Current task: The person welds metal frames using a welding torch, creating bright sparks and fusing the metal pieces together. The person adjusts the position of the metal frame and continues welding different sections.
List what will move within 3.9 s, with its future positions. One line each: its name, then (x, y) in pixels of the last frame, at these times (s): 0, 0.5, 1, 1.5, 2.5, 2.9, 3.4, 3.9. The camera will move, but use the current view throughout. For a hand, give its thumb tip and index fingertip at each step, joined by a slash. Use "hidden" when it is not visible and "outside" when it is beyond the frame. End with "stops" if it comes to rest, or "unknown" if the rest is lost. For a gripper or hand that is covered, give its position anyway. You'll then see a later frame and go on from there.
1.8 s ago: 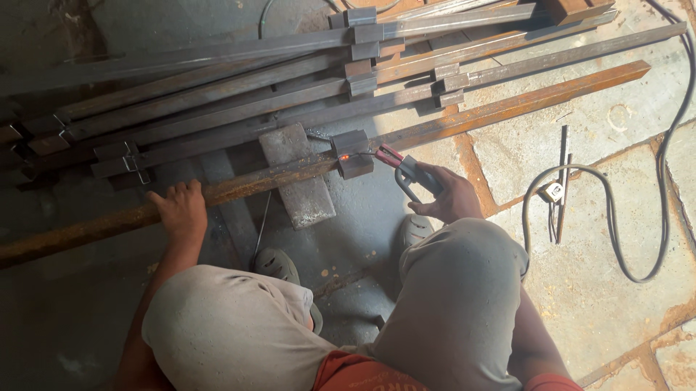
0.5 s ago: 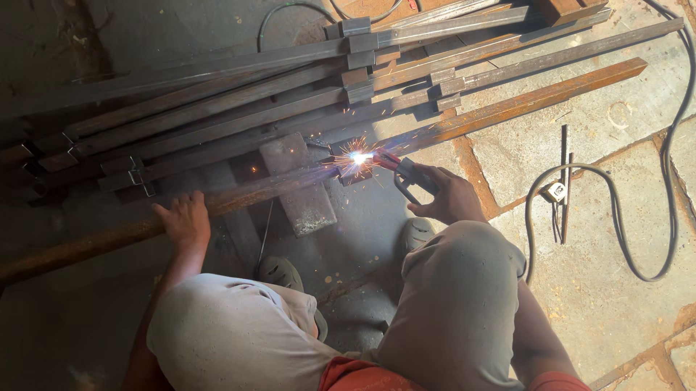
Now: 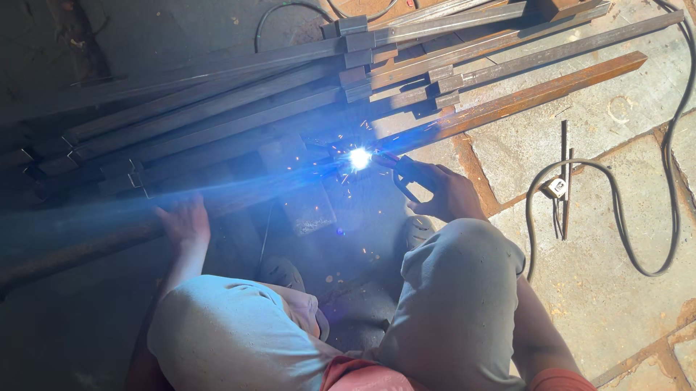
right hand: (409, 207)/(413, 162) (411, 209)/(415, 163) (409, 210)/(412, 164) (408, 209)/(410, 164) (408, 210)/(414, 165) (408, 210)/(412, 165) (407, 207)/(411, 163) (449, 198)/(471, 176)

